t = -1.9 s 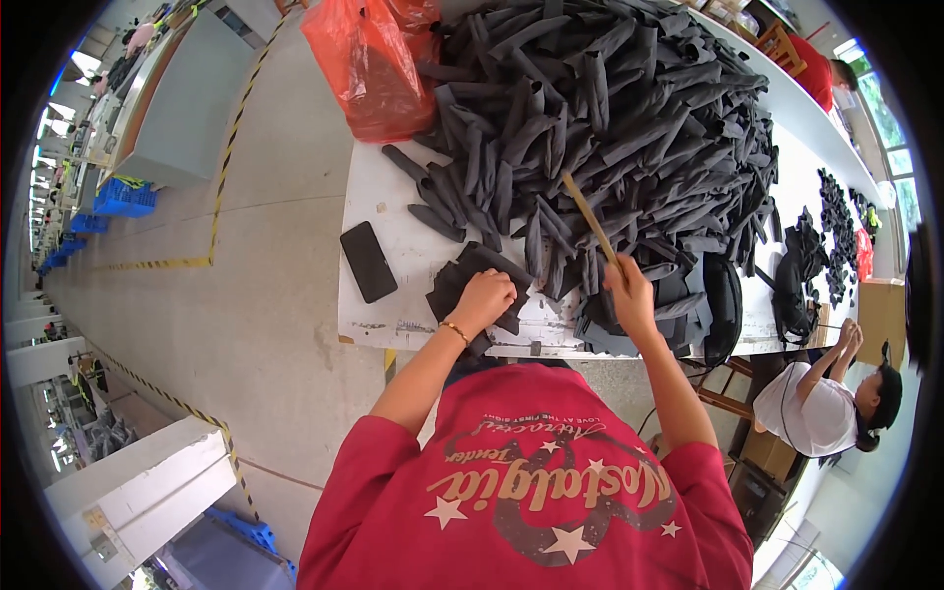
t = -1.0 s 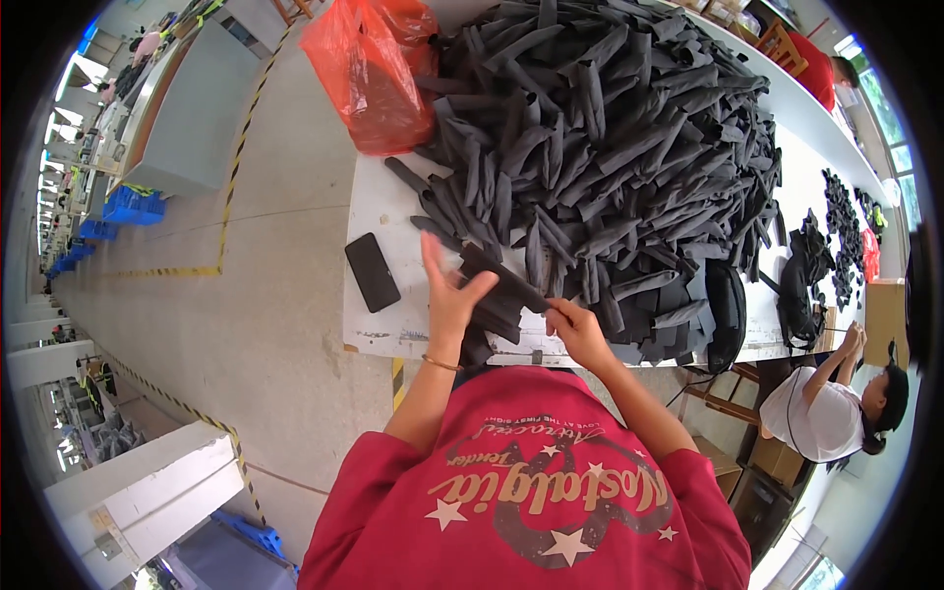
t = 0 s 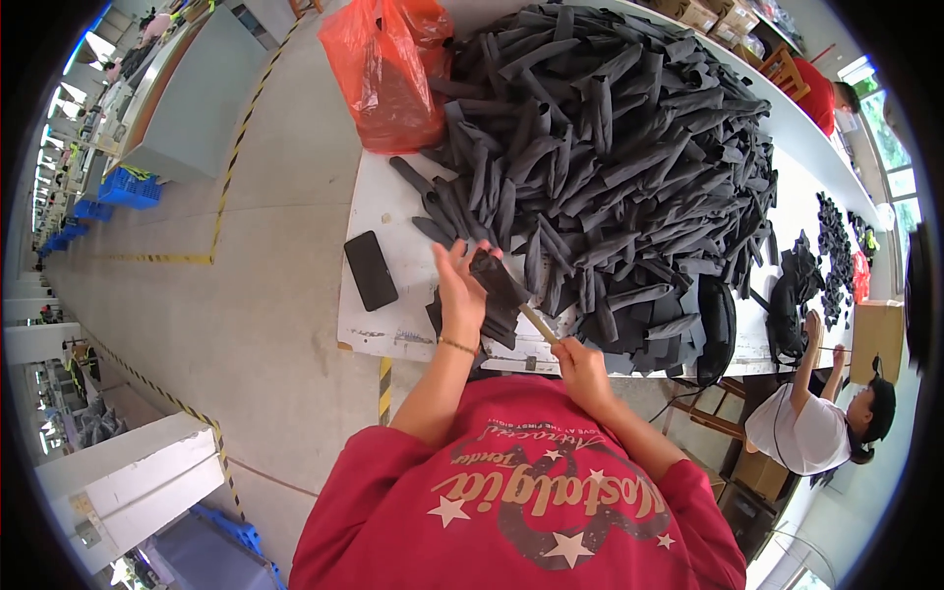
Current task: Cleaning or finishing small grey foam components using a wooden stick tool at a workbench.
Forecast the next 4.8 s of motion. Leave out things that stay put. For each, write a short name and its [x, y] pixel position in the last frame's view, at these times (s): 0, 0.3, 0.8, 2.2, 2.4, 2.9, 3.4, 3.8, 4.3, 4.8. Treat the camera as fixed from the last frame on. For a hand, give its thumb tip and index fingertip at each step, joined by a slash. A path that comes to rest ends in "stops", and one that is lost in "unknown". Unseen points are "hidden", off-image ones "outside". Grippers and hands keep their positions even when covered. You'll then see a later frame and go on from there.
wooden stick: [534, 320] [520, 324] [488, 260] [582, 309] [569, 317] [537, 298] [504, 279] [518, 269] [520, 310] [564, 330]
grey fabric sleeve: [499, 279] [485, 272] [513, 296] hidden hidden hidden hidden hidden hidden hidden
grey fabric sleeve: hidden hidden hidden [507, 278] [512, 272] [534, 288] [497, 275] [513, 265] [495, 266] [602, 377]
left hand: [455, 245]/[482, 245] [466, 249]/[481, 264] [455, 238]/[471, 250] [517, 283]/[518, 279] [513, 279]/[519, 274] [545, 297]/[543, 271] [498, 261]/[506, 263] [511, 254]/[519, 257] [494, 235]/[500, 244] [432, 224]/[449, 229]
right hand: [554, 348]/[558, 351] [551, 363]/[556, 367] [524, 312]/[533, 291] [608, 344]/[612, 332] [605, 348]/[605, 338] [558, 318]/[558, 304] [531, 321]/[535, 316] [538, 319]/[540, 318] [539, 339]/[540, 334] [582, 383]/[588, 380]

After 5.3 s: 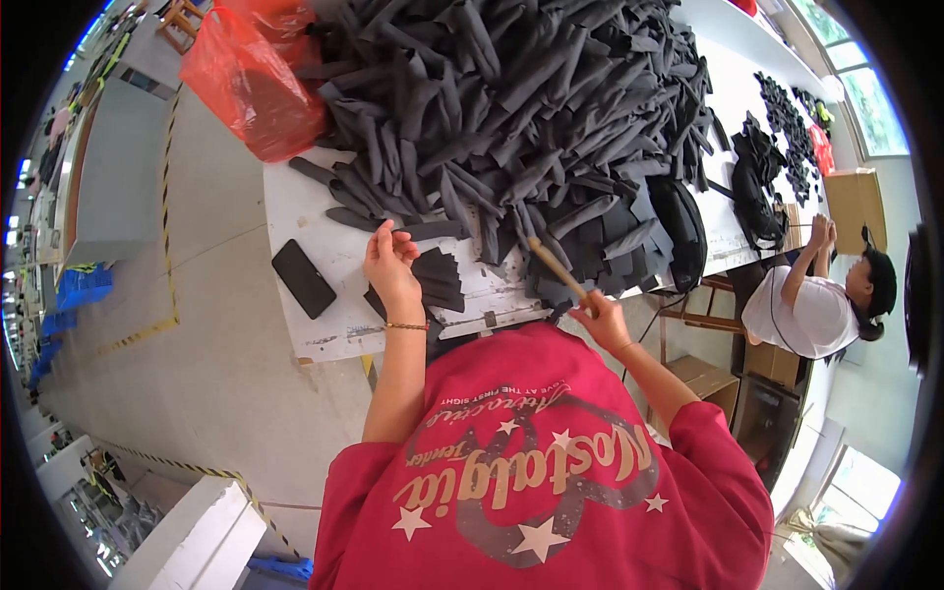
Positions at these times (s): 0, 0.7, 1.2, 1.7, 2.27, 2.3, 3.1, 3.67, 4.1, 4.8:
wooden stick: [561, 273] [537, 168] [529, 142] [503, 283] [486, 275] [483, 272] [466, 278] [481, 282] [475, 297] [468, 297]
grey fabric sleeve: [565, 307] [518, 249] hidden hidden hidden hidden hidden hidden hidden hidden
grey fabric sleeve: hidden hidden hidden [425, 267] [458, 272] [469, 272] [424, 257] [438, 248] [419, 245] [418, 251]
left hand: [384, 229]/[393, 225] [521, 282]/[524, 294] [446, 275]/[445, 275] [437, 277]/[431, 272] [456, 272]/[451, 267] [461, 268]/[455, 258] [413, 233]/[428, 229] [395, 220]/[432, 210] [405, 227]/[421, 238] [397, 222]/[418, 233]
right hand: [572, 307]/[586, 302] [530, 239]/[540, 239] [538, 193]/[555, 175] [557, 301]/[556, 291] [513, 287]/[506, 273] [508, 286]/[502, 272] [483, 297]/[488, 295] [514, 312]/[520, 312] [517, 334]/[525, 333] [514, 332]/[520, 330]

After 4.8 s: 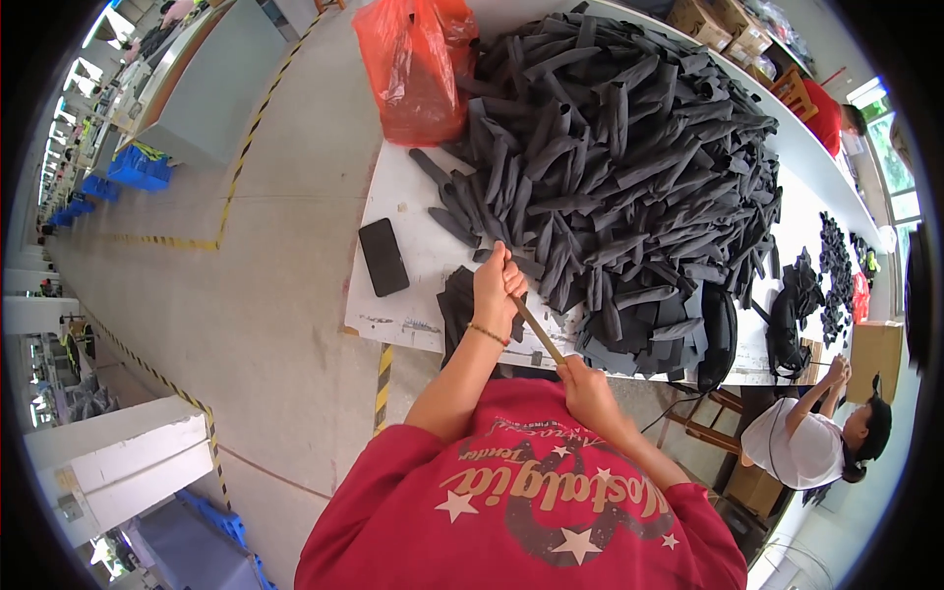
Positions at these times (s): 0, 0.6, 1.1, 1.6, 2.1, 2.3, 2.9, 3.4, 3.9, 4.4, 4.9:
wooden stick: [535, 327] [553, 261] [578, 242] [623, 201] [651, 184] [618, 175] [562, 326] [551, 319] [540, 312] [534, 337] [559, 339]
grey fabric sleeve: [509, 273] [547, 298] [546, 297] [564, 282] [570, 234] [579, 208] [599, 136] stops
grey fabric sleeve: hidden hidden hidden hidden hidden hidden [498, 288] [549, 311] [508, 289] [484, 266] [602, 380]
left hand: [497, 241]/[511, 258] [513, 249]/[523, 260] [545, 280]/[554, 285] [544, 272]/[542, 273] [525, 308]/[521, 315] [508, 303]/[506, 298] [501, 290]/[499, 287] [548, 305]/[545, 294] [500, 265]/[510, 260] [482, 243]/[485, 256] [444, 254]/[458, 261]
right hand: [564, 370]/[569, 371] [549, 313]/[561, 306] [555, 305]/[562, 306] [602, 268]/[597, 272] [597, 226]/[596, 232] [593, 215]/[602, 210] [607, 353]/[604, 343] [565, 330]/[563, 315] [543, 328]/[543, 327] [553, 359]/[556, 361] [597, 386]/[599, 387]

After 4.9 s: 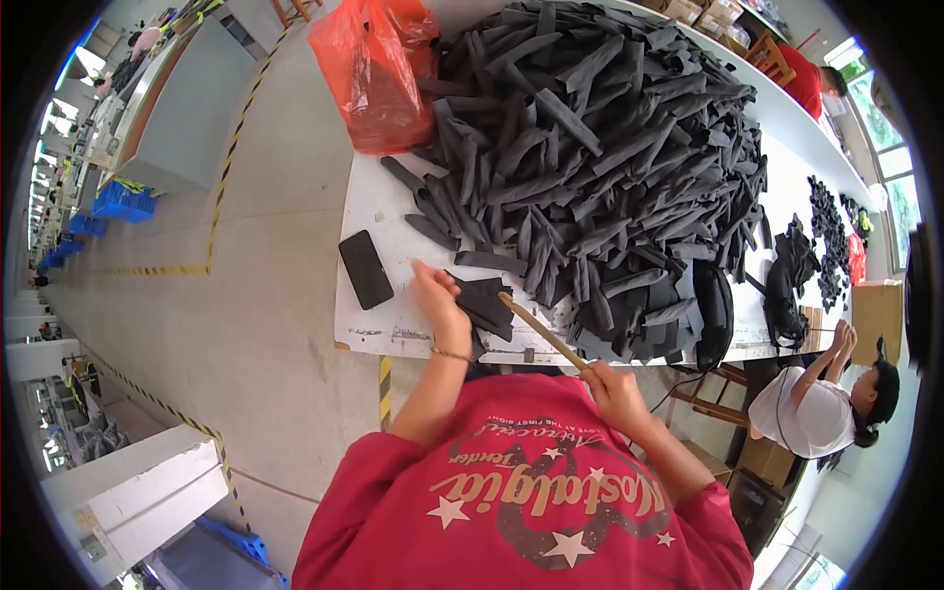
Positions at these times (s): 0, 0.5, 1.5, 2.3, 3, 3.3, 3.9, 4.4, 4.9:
wooden stick: [544, 332] [619, 313] [660, 156] [548, 320] [488, 295] [512, 331] [559, 263] [484, 206] [474, 215]
grey fabric sleeve: [593, 369] [605, 362] [593, 215] hidden hidden hidden hidden hidden hidden
grey fabric sleeve: hidden hidden hidden [483, 286] [480, 292] [473, 302] [583, 317] [501, 260] [498, 259]
left hand: [417, 258]/[433, 264] [480, 280]/[480, 282] [518, 344]/[512, 356] [488, 297]/[487, 291] [467, 269]/[480, 268] [440, 257]/[449, 266] [431, 262]/[444, 265] [427, 265]/[431, 265] [497, 264]/[488, 236]
right hand: [588, 375]/[591, 377] [606, 352]/[624, 349] [614, 203]/[614, 209] [592, 346]/[589, 336] [522, 321]/[520, 317] [533, 355]/[536, 355] [577, 301]/[587, 305] [509, 249]/[512, 244] [509, 256]/[509, 252]

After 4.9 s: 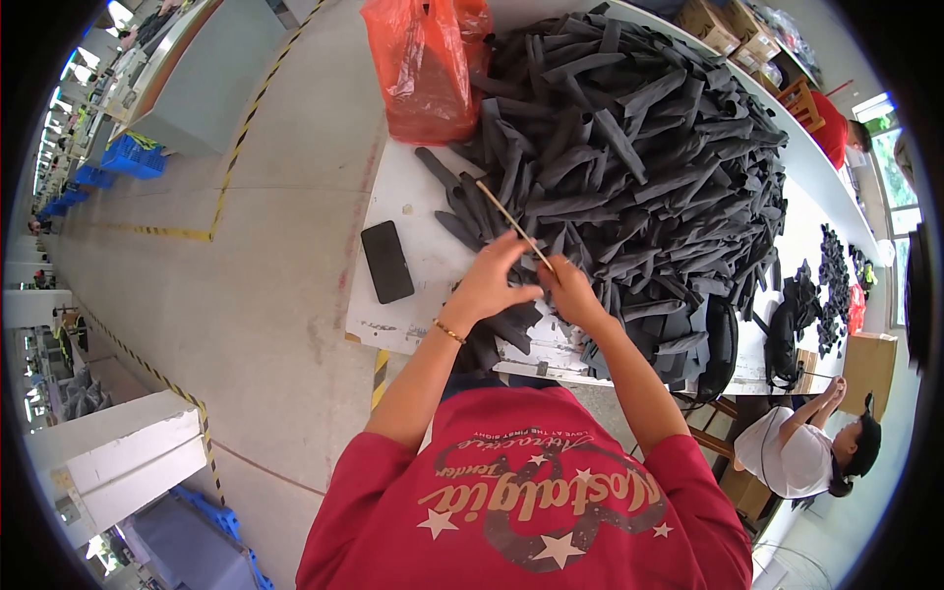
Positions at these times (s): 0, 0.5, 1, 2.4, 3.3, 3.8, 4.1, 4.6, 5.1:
wooden stick: [515, 226] [637, 194] [639, 149] [577, 324] [540, 345] [577, 345] [627, 288] [568, 266] [683, 209]
grey fabric sleeve: [534, 274] [587, 274] [585, 256] hidden hidden hidden hidden hidden hidden
grey fabric sleeve: hidden hidden hidden [559, 314] [496, 277] [617, 393] [618, 341] [581, 318] [609, 296]
left hand: [534, 280]/[530, 251] [566, 302]/[567, 308] [580, 247]/[570, 230] [562, 309]/[561, 303] [496, 259]/[501, 266] [432, 222]/[447, 226] [468, 247]/[473, 250] [530, 286]/[526, 276] [596, 324]/[591, 346]
right hand: [544, 272]/[543, 268] [620, 238]/[622, 242] [622, 216]/[614, 230] [594, 339]/[595, 330] [563, 371]/[567, 374] [608, 400]/[612, 403] [615, 338]/[626, 335] [583, 315]/[588, 305] [640, 267]/[637, 272]

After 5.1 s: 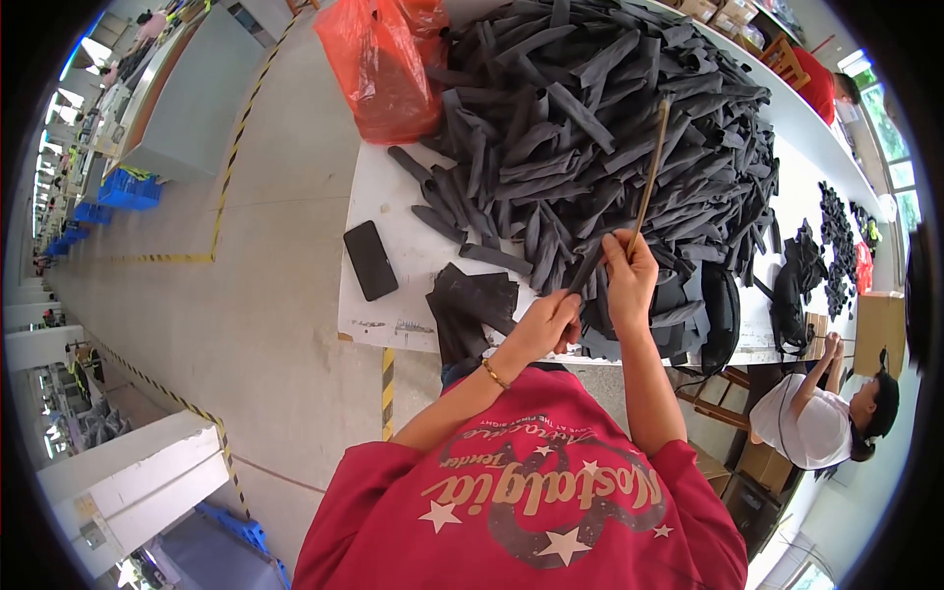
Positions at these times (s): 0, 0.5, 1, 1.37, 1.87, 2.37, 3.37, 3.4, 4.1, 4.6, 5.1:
wooden stick: [652, 170] [609, 226] [559, 322] [533, 301] [518, 309] [534, 342] [633, 145] [669, 142] [557, 303] [523, 287] [490, 272]
grey fabric sleeve: hidden [486, 288] [488, 284] [512, 292] [486, 278] [466, 273] [574, 269] [588, 245] hidden hidden hidden
grey fabric sleeve: hidden hidden hidden hidden hidden hidden hidden hidden [481, 284] [523, 301] [495, 280]
left hand: [575, 299]/[573, 323] [494, 326]/[493, 319] [491, 296]/[489, 291] [510, 288]/[493, 257] [472, 254]/[481, 255] [437, 239]/[454, 253] [560, 319]/[557, 339] [557, 334]/[552, 351] [479, 291]/[479, 285] [523, 296]/[522, 283] [474, 261]/[487, 263]
right hand: [614, 236]/[612, 241] [635, 278]/[639, 268] [606, 346]/[605, 339] [551, 320]/[543, 303] [529, 323]/[533, 324] [582, 383]/[586, 384] [605, 211]/[605, 225] [623, 196]/[620, 213] [611, 323]/[607, 310] [549, 315]/[545, 301] [528, 317]/[526, 304]

